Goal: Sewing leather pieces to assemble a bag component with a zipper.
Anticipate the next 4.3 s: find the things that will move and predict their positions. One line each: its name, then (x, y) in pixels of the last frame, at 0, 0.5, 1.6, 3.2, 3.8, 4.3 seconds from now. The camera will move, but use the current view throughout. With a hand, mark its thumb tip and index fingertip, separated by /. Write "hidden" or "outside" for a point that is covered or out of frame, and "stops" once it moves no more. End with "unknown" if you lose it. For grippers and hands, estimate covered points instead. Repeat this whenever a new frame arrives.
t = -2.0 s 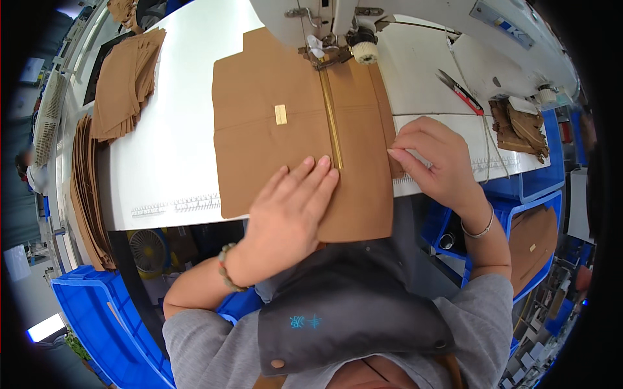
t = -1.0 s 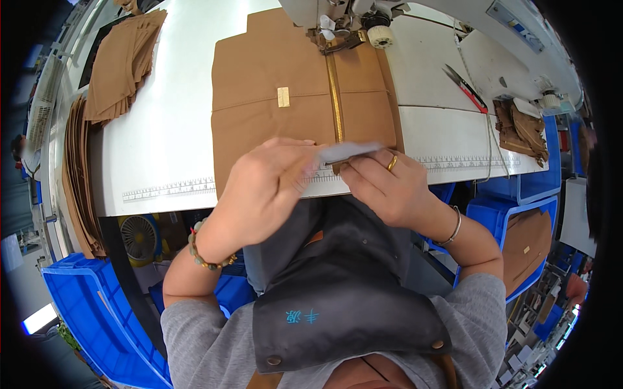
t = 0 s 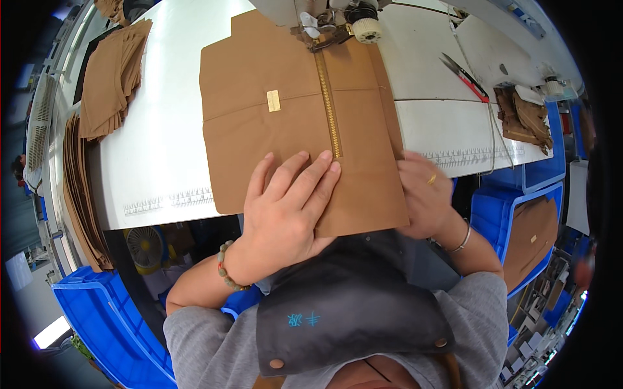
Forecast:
brown leather panel with gold zipper: (302, 121) (298, 120) (297, 91) (290, 58) (278, 51) (273, 49)
left hand: (339, 223)/(332, 168) (334, 218)/(327, 169) (320, 128)/(308, 64) (321, 113)/(310, 71) (326, 111)/(313, 65) (325, 113)/(316, 68)
right hand: (381, 200)/(381, 184) (350, 193)/(343, 163) (338, 132)/(330, 80) (343, 114)/(330, 79) (346, 90)/(338, 72) (337, 105)/(328, 66)

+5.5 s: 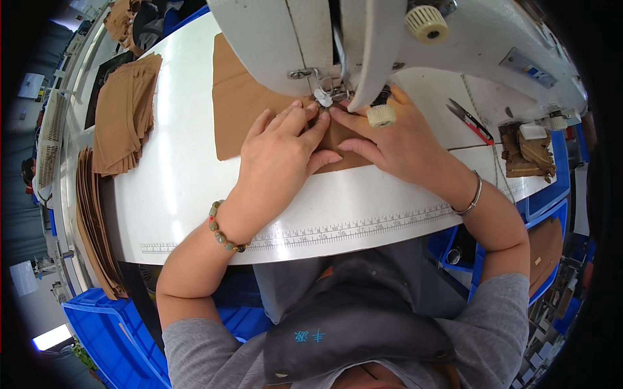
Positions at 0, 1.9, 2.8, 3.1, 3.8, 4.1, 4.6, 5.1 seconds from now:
brown leather panel with gold zipper: (287, 99) (386, 111) (392, 103) (388, 102) (419, 113) (403, 115) (376, 111) (352, 113)
red-handled thread snips: (472, 123) (472, 123) (472, 171) (507, 169) hidden hidden hidden (507, 176)
left hand: (334, 158)/(322, 118) (323, 162)/(330, 136) (321, 151)/(325, 135) (326, 153)/(340, 130) (365, 148)/(389, 112) (334, 158)/(354, 126) (292, 144)/(322, 130) (305, 230)/(315, 215)

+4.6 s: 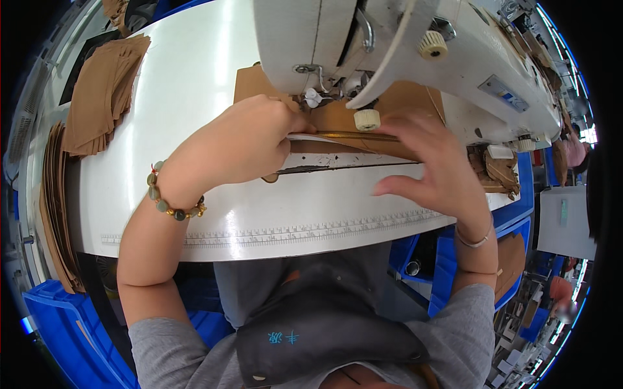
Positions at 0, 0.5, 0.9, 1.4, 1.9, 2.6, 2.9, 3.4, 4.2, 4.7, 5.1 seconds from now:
brown leather panel with gold zipper: (355, 119) (330, 119) (327, 115) (327, 111) (324, 126) (340, 124) (340, 121) (337, 114) (343, 113) (349, 122) (353, 116)
left hand: (269, 142)/(299, 133) (275, 228)/(287, 214) (275, 109)/(277, 85) (294, 89)/(302, 70) (245, 61)/(243, 40) (305, 157)/(303, 121) (308, 155)/(306, 119) (313, 154)/(310, 119) (317, 154)/(312, 119) (309, 154)/(308, 119) (301, 154)/(296, 125)
right hand: (375, 185)/(382, 127) (340, 168)/(327, 136) (333, 148)/(331, 133) (338, 145)/(334, 134) (328, 210)/(327, 142) (342, 192)/(337, 120) (541, 130)/(529, 121) (564, 133)/(558, 127) (555, 135)/(549, 130) (463, 142)/(461, 136) (327, 149)/(331, 118)

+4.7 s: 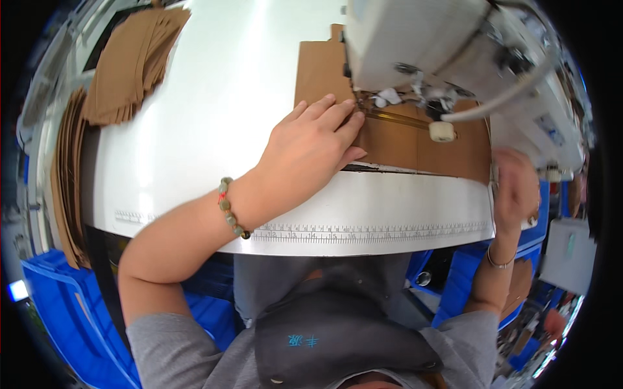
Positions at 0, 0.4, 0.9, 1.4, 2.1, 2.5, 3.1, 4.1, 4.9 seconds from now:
brown leather panel with gold zipper: (399, 126) (402, 120) (406, 121) (406, 121) (408, 121) (409, 120) (399, 176) (379, 195) (382, 196)
left hand: (354, 152)/(359, 116) (347, 151)/(346, 120) (346, 152)/(344, 123) (344, 148)/(344, 120) (344, 143)/(341, 118) (344, 141)/(340, 119) (328, 130)/(333, 110) (342, 183)/(346, 121) (347, 183)/(352, 120)
right hand: (500, 163)/(498, 157) (372, 150)/(379, 119) (365, 150)/(370, 118) (364, 145)/(367, 110) (363, 142)/(366, 110) (363, 142)/(366, 108) (367, 165)/(364, 134) (360, 174)/(376, 128) (360, 181)/(370, 125)

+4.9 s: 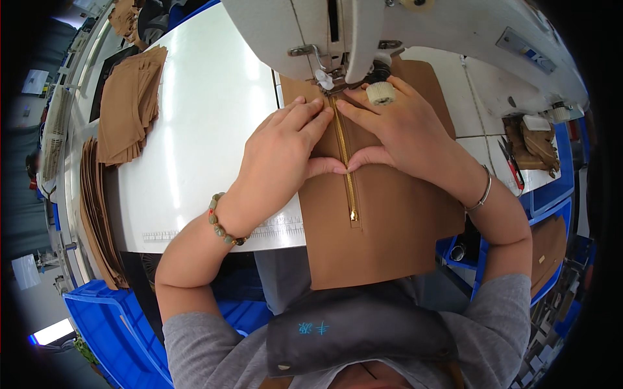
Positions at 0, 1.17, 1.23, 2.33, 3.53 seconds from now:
brown leather panel with gold zipper: (375, 175) (373, 157) (372, 156) (390, 152) (370, 164)
left hand: (337, 170)/(327, 108) (330, 237)/(338, 222) (332, 239)/(339, 222) (350, 238)/(341, 236) (299, 244)/(306, 235)
right hand: (351, 165)/(347, 108) (394, 253)/(367, 224) (397, 255)/(370, 228) (439, 196)/(416, 186) (354, 257)/(346, 221)

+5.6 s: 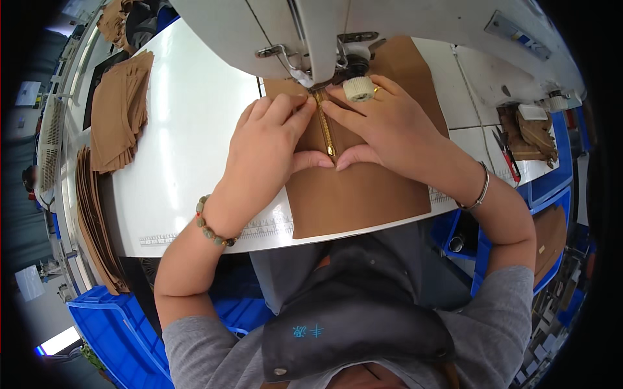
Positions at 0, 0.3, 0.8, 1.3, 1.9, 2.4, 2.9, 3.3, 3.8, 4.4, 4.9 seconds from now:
brown leather panel with gold zipper: (355, 131) (353, 124) (351, 121) (350, 112) (346, 95) (347, 97) (342, 93) (342, 92) (343, 89) (346, 87) (377, 125)
left hand: (323, 163)/(307, 103) (322, 154)/(305, 101) (324, 187)/(317, 142) (321, 179)/(318, 132) (320, 142)/(310, 103) (323, 158)/(313, 110) (322, 147)/(309, 105) (321, 141)/(307, 102) (320, 139)/(307, 101) (312, 127)/(303, 97) (309, 139)/(300, 102)
right hand: (340, 165)/(330, 107) (338, 155)/(331, 102) (346, 174)/(338, 138) (344, 176)/(337, 128) (338, 139)/(333, 101) (356, 104)/(341, 96) (334, 139)/(326, 108) (332, 135)/(329, 105) (331, 133)/(327, 104) (331, 141)/(327, 107) (330, 176)/(322, 142)

